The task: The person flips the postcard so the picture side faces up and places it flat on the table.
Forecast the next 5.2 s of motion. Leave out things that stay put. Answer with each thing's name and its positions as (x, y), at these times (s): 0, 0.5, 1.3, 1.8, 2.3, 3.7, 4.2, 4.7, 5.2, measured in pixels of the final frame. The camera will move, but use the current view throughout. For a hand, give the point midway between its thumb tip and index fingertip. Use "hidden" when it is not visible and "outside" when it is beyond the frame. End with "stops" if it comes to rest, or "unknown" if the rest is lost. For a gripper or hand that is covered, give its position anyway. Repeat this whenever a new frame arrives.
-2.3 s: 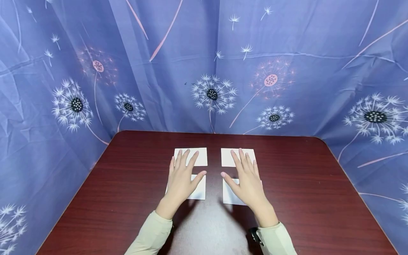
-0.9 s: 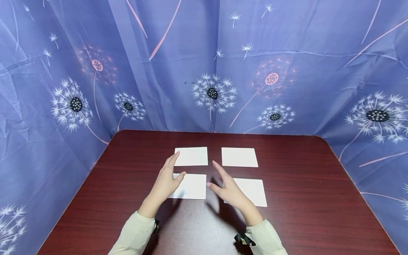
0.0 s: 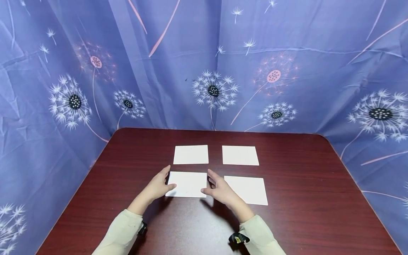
red and white postcard: (187, 184) (188, 184) (187, 185) (186, 183) (188, 180) (190, 172) stops
right hand: (207, 180) (205, 182) (208, 179) (209, 177) (210, 175) (212, 170) stops

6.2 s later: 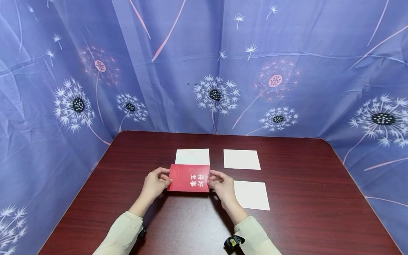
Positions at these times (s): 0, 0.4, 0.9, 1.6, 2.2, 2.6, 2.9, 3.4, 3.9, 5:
left hand: (173, 176) (173, 178) (174, 180) (174, 183) (175, 183) (175, 183) (175, 183) (176, 180) (177, 172) (179, 159)
right hand: (211, 177) (211, 179) (211, 182) (212, 186) (211, 186) (211, 187) (211, 187) (213, 184) (213, 176) (214, 164)

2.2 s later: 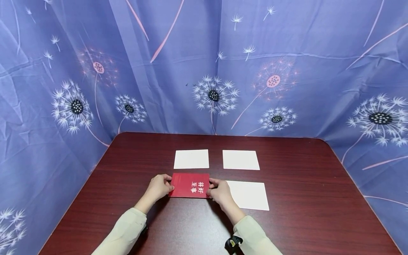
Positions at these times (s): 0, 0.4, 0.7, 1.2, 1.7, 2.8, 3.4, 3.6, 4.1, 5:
left hand: (174, 184) (174, 184) (174, 184) (175, 181) (176, 173) (178, 160) (177, 155) (177, 154) (178, 152) (179, 156)
right hand: (211, 187) (211, 187) (211, 187) (212, 185) (212, 177) (213, 165) (215, 160) (215, 159) (211, 156) (207, 155)

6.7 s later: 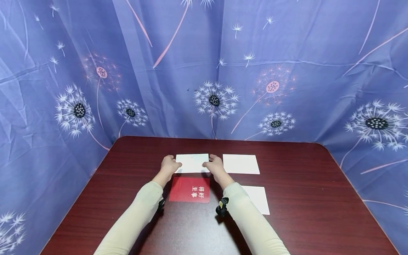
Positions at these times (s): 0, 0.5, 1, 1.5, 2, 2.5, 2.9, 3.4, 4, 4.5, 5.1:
blue and white postcard: (193, 163) (193, 163) (192, 163) (192, 163) (192, 163) (192, 161) (192, 159) (192, 153) stops
left hand: (179, 161) (178, 160) (178, 159) (177, 159) (179, 159) (179, 155) (178, 151) (177, 147) (176, 148) (178, 151) (178, 152)
right hand: (209, 160) (210, 159) (210, 159) (211, 159) (211, 159) (210, 154) (211, 150) (213, 147) (214, 148) (213, 151) (212, 154)

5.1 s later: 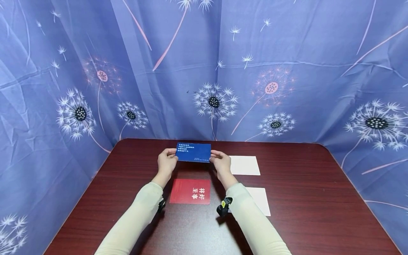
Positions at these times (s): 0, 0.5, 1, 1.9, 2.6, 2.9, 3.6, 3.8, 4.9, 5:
blue and white postcard: (193, 152) (193, 153) (193, 156) (194, 162) stops
left hand: (179, 154) (177, 153) (179, 157) (181, 161) (181, 164) (181, 164) (191, 158) (199, 156) (226, 160) (226, 161)
right hand: (212, 155) (213, 155) (212, 157) (211, 163) (211, 165) (211, 165) (219, 161) (227, 159) (260, 160) (261, 161)

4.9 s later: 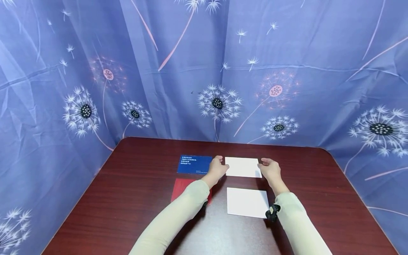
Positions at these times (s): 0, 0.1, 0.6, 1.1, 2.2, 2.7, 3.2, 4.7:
white postcard: (243, 167) (243, 167) (243, 167) (243, 167) (244, 168) (244, 168) (244, 167) (244, 158)

